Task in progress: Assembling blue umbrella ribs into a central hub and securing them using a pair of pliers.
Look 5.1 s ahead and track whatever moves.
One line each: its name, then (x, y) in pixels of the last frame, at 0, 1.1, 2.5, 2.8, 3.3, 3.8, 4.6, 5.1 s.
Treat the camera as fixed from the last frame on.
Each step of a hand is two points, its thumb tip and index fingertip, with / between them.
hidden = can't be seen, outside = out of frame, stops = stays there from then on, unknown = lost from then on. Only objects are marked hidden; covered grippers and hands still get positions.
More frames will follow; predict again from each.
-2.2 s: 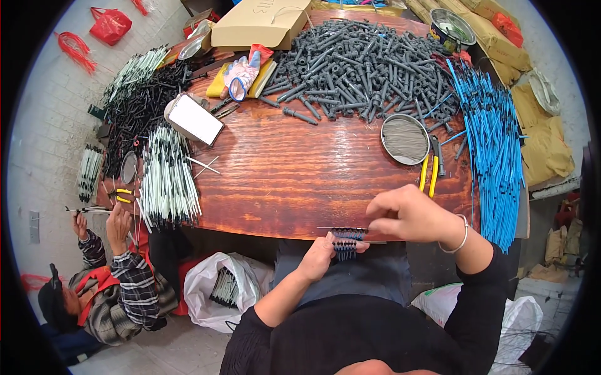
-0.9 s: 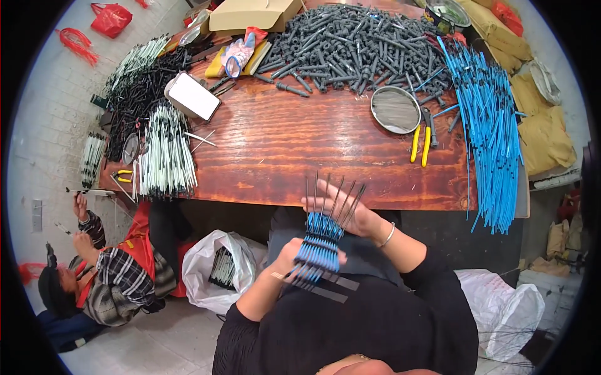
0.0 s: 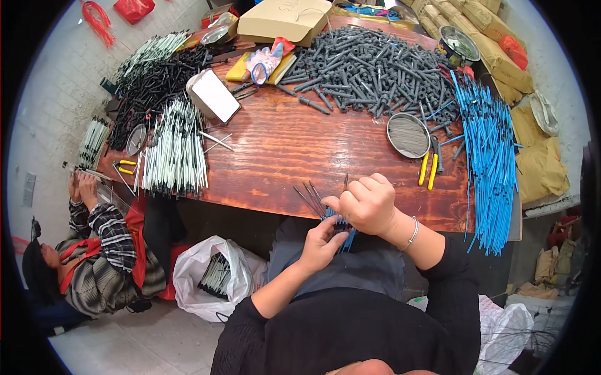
left hand: (348, 235)/(344, 216) (351, 244)/(359, 228) (349, 244)/(359, 222) (350, 246)/(358, 224) (349, 250)/(357, 226) unknown
right hand: (332, 201)/(357, 207) (344, 226)/(361, 227) (378, 228)/(380, 225) (388, 232)/(392, 232) (390, 233)/(392, 234) (386, 235)/(387, 221) (341, 243)/(339, 228) (330, 200)/(327, 198)

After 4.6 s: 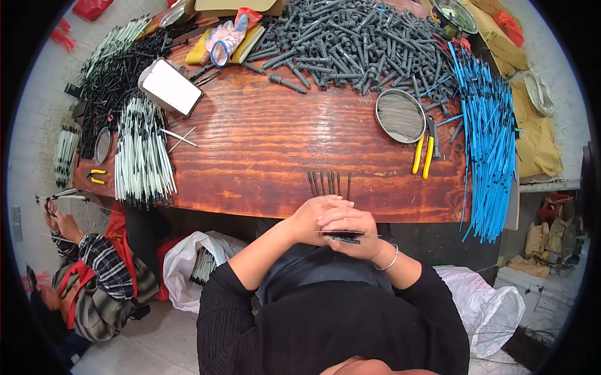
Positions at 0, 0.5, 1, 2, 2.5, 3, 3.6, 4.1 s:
thin metal wire: hidden hidden hidden (362, 182) (350, 180) (343, 178) (334, 176) hidden
left hand: (342, 239)/(351, 219) (338, 243)/(348, 228) (334, 238)/(343, 216) (333, 242)/(344, 217) stops
right hand: (327, 248)/(324, 232) (313, 194)/(309, 192) (405, 133)/(405, 133) (374, 190)/(369, 184) (369, 189)/(366, 185) (363, 184)/(364, 183) (349, 191)/(348, 183) (359, 205)/(361, 179)

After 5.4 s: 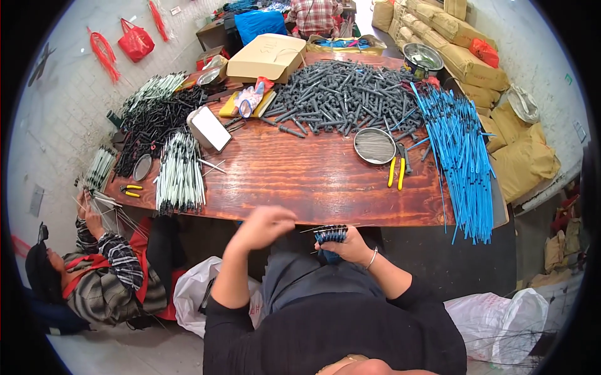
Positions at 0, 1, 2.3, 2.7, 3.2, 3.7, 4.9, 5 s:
bundle of blue umbrella ribs: (330, 240) (332, 224) (324, 225) (317, 224) stops
grey plastic umbrella hub: hidden hidden (283, 184) (290, 199) (293, 199) (294, 201) (292, 208) (293, 208)
thin metal wire: (325, 227) (335, 211) (326, 215) (324, 211) (323, 209) (326, 213) (321, 206) (322, 207)
left hand: (292, 228)/(292, 221) (273, 134)/(269, 131) (276, 183)/(281, 175) (280, 200)/(290, 188) (301, 211)/(292, 185) (307, 213)/(293, 188) (302, 221)/(300, 202) (300, 220)/(298, 202)
right hand: (321, 246)/(319, 240) (323, 229)/(321, 226) (315, 229)/(313, 227) (308, 228)/(305, 226) (306, 224)/(303, 221) (306, 226)/(304, 223) (305, 222)/(311, 225) (304, 223)/(311, 225)

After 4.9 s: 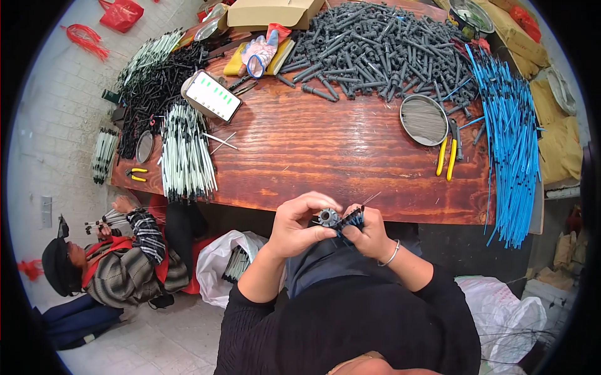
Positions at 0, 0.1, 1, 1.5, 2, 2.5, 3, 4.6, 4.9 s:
bundle of blue umbrella ribs: (351, 222) (352, 222) (351, 238) (353, 216) (340, 213) (335, 217) (332, 222) (318, 224) (319, 224)
grey plastic umbrella hub: (327, 217) (328, 217) (331, 243) (340, 200) (323, 196) (320, 202) (312, 202) (305, 218) (307, 218)
thin metal wire: (362, 204) (363, 205) (350, 230) (365, 194) (348, 196) (342, 199) (335, 203) (325, 216) (325, 213)
left hand: (339, 236)/(338, 209) (338, 235)/(335, 208) (326, 262)/(336, 235) (337, 207)/(326, 192) (328, 209)/(321, 190) (329, 212)/(318, 190) (324, 214)/(313, 194) (335, 221)/(320, 208) (333, 219)/(321, 209)
right hand: (342, 230)/(347, 224) (341, 229)/(347, 223) (341, 249)/(342, 240) (342, 219)/(346, 222) (343, 217)/(346, 207) (337, 223)/(335, 210) (337, 226)/(340, 216) (332, 233)/(329, 228) (333, 231)/(330, 227)

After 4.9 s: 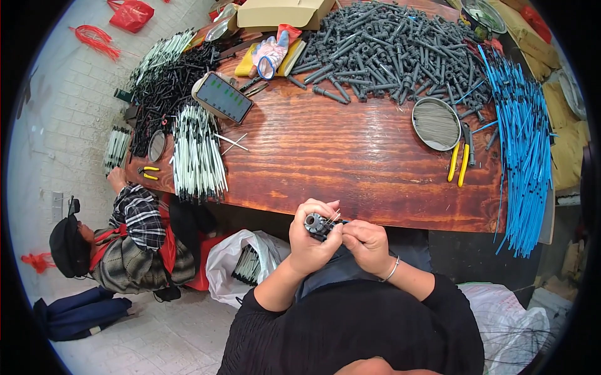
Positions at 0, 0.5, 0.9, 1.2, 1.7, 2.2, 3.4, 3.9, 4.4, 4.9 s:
bundle of blue umbrella ribs: (327, 229) (331, 237) (333, 236) (350, 238) (347, 240) (346, 241) (343, 240) (345, 239) (350, 242) (352, 251)
grey plastic umbrella hub: (315, 223) (312, 231) (301, 230) (321, 234) (327, 236) (333, 238) (331, 239) (335, 239) (340, 241) (342, 251)
yellow-handled pliers: (461, 155) (461, 155) (461, 155) (463, 151) (474, 165) (379, 215) (370, 223) (373, 224) (382, 238) (384, 248)
thin metal wire: (333, 218) (332, 230) (336, 230) (338, 230) (343, 230) (348, 232) (346, 236) (349, 235) hidden hidden
left hand: (341, 224)/(329, 214) (339, 238)/(330, 226) (327, 227)/(320, 225) (341, 229)/(334, 228) (349, 236)/(341, 231) (364, 245)/(350, 204) (362, 251)/(355, 215) (365, 255)/(357, 218) (362, 268)/(359, 227) (368, 282)/(367, 235)
right hand: (340, 236)/(338, 232) (341, 241)/(339, 241) (410, 201)/(411, 201) (457, 161)/(468, 161) (464, 183)/(464, 175) (415, 195)/(397, 173) (392, 207)/(380, 190) (404, 212)/(384, 196) (411, 238)/(410, 220) (413, 263)/(411, 229)

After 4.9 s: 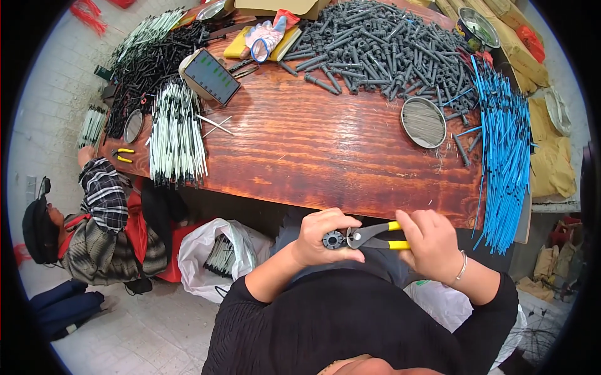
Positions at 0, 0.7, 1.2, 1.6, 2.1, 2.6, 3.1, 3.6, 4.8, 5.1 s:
bundle of blue umbrella ribs: (343, 240) (337, 235) (343, 230) (332, 236) (330, 234) (330, 229) (330, 232) (333, 239) (342, 240) (345, 240)
grey plastic umbrella hub: (332, 240) (325, 235) (317, 234) (317, 237) (315, 234) (316, 229) (319, 231) (324, 239) (332, 239) (336, 240)
yellow-handled pliers: (379, 236) (377, 235) (379, 202) (357, 214) (356, 205) (364, 216) (368, 224) (371, 237) (384, 238) (387, 236)
left hand: (359, 272)/(358, 224) (350, 265)/(350, 219) (344, 257)/(341, 216) (341, 264)/(342, 221) (341, 259)/(338, 228) (343, 252)/(337, 210) (346, 258)/(340, 212) (350, 269)/(345, 226) (359, 268)/(353, 230) (363, 270)/(355, 223)
right hand: (402, 253)/(401, 219) (402, 248)/(406, 217) (356, 229)/(358, 209) (332, 232)/(339, 219) (336, 226)/(344, 218) (384, 212)/(370, 194) (397, 221)/(387, 201) (388, 260)/(391, 232) (393, 253)/(409, 239) (396, 254)/(414, 245)

